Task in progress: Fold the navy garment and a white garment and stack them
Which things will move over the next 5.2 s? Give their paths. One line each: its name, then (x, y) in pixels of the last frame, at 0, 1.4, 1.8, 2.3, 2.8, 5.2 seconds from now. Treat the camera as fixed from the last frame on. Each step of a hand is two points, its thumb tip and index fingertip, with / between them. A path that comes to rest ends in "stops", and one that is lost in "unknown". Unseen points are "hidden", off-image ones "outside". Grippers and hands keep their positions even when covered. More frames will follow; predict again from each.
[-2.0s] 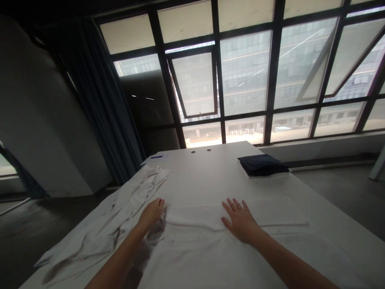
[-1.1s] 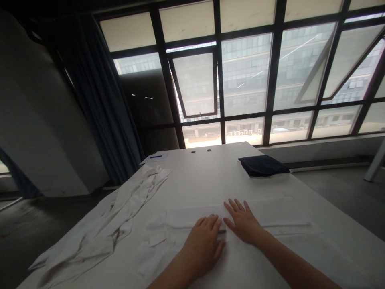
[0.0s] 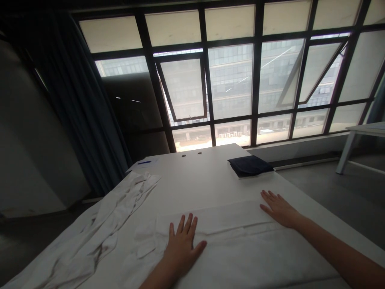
white shirt: (221, 245) (219, 245) (213, 228) (213, 226) (211, 228) (234, 223)
left hand: (204, 243)/(197, 218) (212, 268)/(214, 236) (202, 235)/(198, 213) (180, 243)/(181, 220) (202, 247)/(200, 221) (203, 207)/(206, 201)
right hand: (260, 207)/(260, 194) (224, 251)/(221, 226) (217, 228)/(215, 211) (249, 214)/(247, 199) (224, 224)/(217, 209) (227, 209)/(223, 206)

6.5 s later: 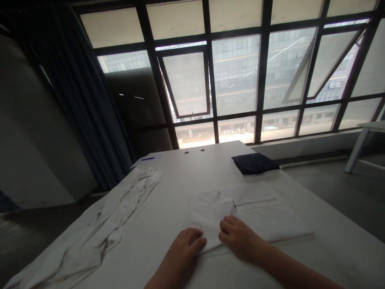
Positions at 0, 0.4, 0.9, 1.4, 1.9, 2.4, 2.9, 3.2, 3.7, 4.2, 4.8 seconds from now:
left hand: (192, 251)/(207, 242) (187, 259)/(208, 240) (187, 263)/(196, 258) (190, 257)/(199, 254) (187, 260)/(204, 254) (195, 261)/(209, 253) (209, 258)/(217, 249) (213, 280)/(223, 246) (215, 286)/(226, 249) (230, 287)/(231, 244) (230, 288)/(234, 244)
right hand: (223, 239)/(225, 241) (227, 235)/(226, 237) (238, 249)/(233, 249) (228, 249)/(222, 248) (236, 246)/(232, 252) (229, 239)/(223, 234) (227, 243)/(225, 244) (230, 236)/(230, 238) (234, 239)/(227, 236) (232, 233)/(226, 232) (238, 231)/(229, 225)

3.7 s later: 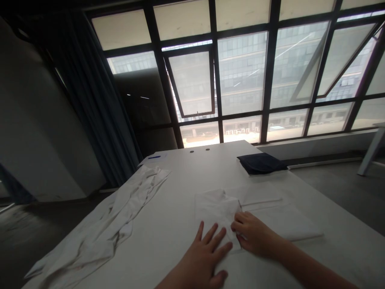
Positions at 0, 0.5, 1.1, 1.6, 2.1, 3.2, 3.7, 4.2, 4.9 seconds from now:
left hand: (224, 281)/(234, 246) (239, 283)/(240, 242) (239, 285)/(243, 242) (239, 285)/(243, 244) (240, 281)/(242, 234) (239, 280)/(239, 231) (242, 286)/(246, 246) (195, 193)/(196, 191) (199, 194)/(197, 199)
right hand: (242, 238)/(235, 234) (240, 232)/(234, 230) (245, 230)/(236, 224) (246, 220)/(243, 226) (241, 214)/(243, 215) (244, 215)/(239, 205) (245, 208)/(240, 202) (223, 188)/(220, 185) (219, 194)/(224, 196)

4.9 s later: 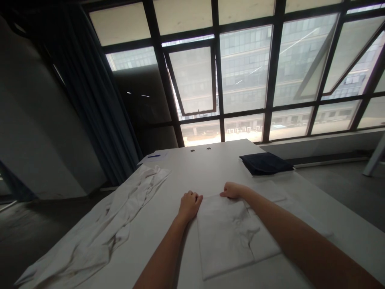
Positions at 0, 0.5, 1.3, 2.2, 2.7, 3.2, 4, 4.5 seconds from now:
left hand: (201, 196)/(199, 201) (203, 198)/(199, 203) (203, 199)/(198, 200) (230, 223)/(222, 201) (228, 266)/(223, 222) (230, 280)/(219, 221) (254, 236)/(245, 205) (256, 233)/(246, 207)

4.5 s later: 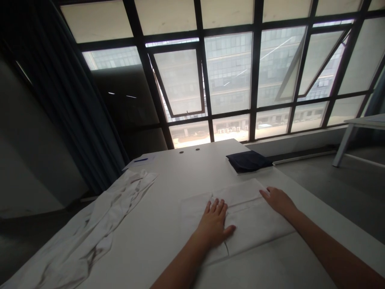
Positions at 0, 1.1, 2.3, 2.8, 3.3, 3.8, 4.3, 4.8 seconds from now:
white shirt: (236, 220) (229, 225) (209, 231) (204, 218) (200, 215) stops
left hand: (236, 228)/(229, 204) (235, 234)/(226, 204) (190, 222)/(192, 216) (191, 216)/(185, 204) (184, 213)/(175, 201) (179, 230)/(174, 209) (196, 232)/(209, 224) (211, 255)/(210, 221)
right hand: (261, 191)/(267, 196) (239, 190)/(239, 187) (241, 266)/(226, 241) (240, 242)/(221, 230) (236, 231)/(228, 229) (235, 232)/(228, 229) (234, 233)/(227, 231) (237, 234)/(229, 231)

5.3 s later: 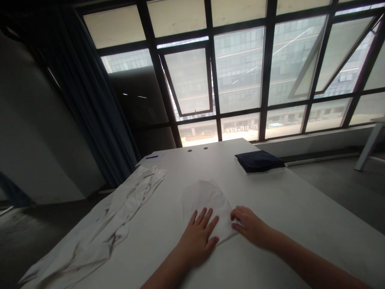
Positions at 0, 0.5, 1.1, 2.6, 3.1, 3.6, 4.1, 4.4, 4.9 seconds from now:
white shirt: (209, 213) (212, 226) (209, 243) (210, 246) (209, 247) (210, 246) (209, 245) (210, 232) (207, 213)
left hand: (217, 239)/(219, 217) (217, 263)/(222, 233) (201, 194)/(199, 197) (189, 202)/(189, 207) (187, 204)/(187, 208) (192, 207)/(199, 201) (199, 222)/(198, 205) (194, 211)/(191, 198) (192, 204)/(194, 194)
right hand: (235, 223)/(233, 220) (240, 215)/(240, 212) (214, 192)/(215, 196) (221, 196)/(224, 200) (221, 198)/(225, 201) (221, 200)/(218, 197) (214, 218)/(212, 202) (224, 213)/(221, 199) (203, 249)/(202, 236)

